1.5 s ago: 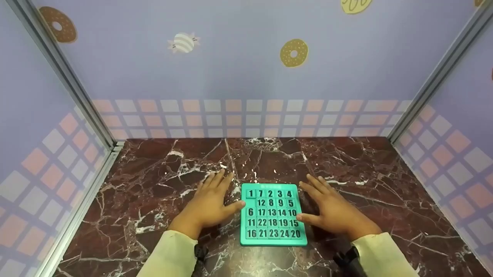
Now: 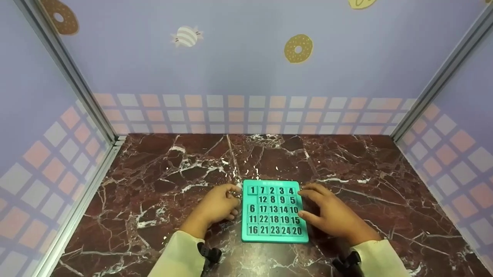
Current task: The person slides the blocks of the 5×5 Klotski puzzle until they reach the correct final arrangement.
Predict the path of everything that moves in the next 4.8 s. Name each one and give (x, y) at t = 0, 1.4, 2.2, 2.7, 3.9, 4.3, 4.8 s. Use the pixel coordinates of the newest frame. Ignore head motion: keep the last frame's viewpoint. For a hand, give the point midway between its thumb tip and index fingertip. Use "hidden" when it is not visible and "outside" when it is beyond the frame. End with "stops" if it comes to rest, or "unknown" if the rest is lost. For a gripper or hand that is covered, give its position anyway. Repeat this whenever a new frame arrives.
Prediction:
teal tile number 6: (252, 209) (252, 209) (252, 209) (252, 208) (252, 200) stops
right hand: (295, 199) (283, 209) (258, 212) (253, 212) (251, 205) stops

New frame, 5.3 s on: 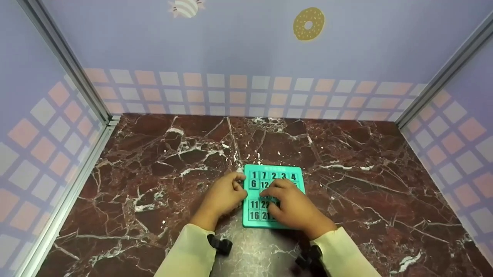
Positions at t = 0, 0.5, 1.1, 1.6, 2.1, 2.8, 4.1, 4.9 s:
teal tile number 11: (254, 205) (254, 205) (254, 205) (254, 205) (254, 205) (254, 203) (254, 194) (254, 194)

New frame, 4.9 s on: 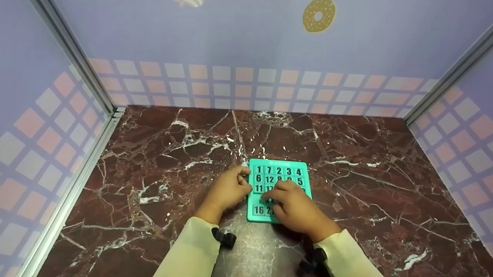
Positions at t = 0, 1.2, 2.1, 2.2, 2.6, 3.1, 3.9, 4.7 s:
teal tile number 16: (259, 210) (258, 209) (258, 201) stops
right hand: (265, 198) (265, 206) (266, 200) (266, 200) (265, 199) (265, 199) (274, 205) (267, 206)

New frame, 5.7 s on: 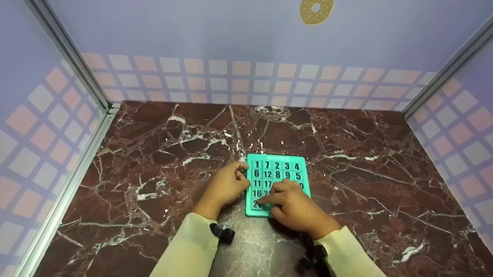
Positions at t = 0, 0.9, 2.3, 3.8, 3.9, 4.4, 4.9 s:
teal tile number 22: (267, 194) (267, 194) (268, 202) stops
right hand: (262, 201) (274, 192) (272, 202) (271, 204) (272, 203) (272, 191) (271, 188)

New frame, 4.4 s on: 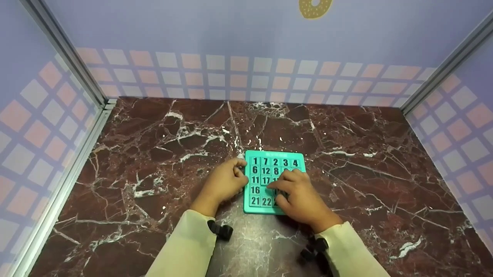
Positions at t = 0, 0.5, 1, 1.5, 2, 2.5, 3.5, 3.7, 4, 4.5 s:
teal tile number 17: (266, 181) (266, 181) (266, 183) (266, 187) (267, 190) stops
right hand: (270, 188) (269, 184) (269, 186) (269, 189) (269, 191) (270, 192) (270, 180) (270, 179) stops

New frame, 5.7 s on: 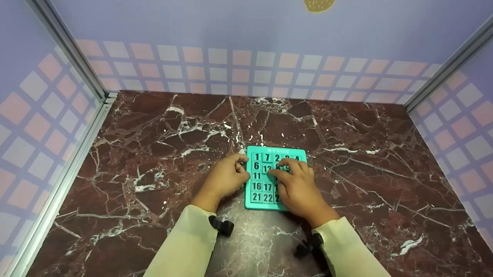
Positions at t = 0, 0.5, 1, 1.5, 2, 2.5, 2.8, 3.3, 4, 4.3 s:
right hand: (272, 173) (271, 176) (271, 177) (271, 178) (271, 176) (273, 167) (271, 162) (269, 160) (269, 162) (269, 164)

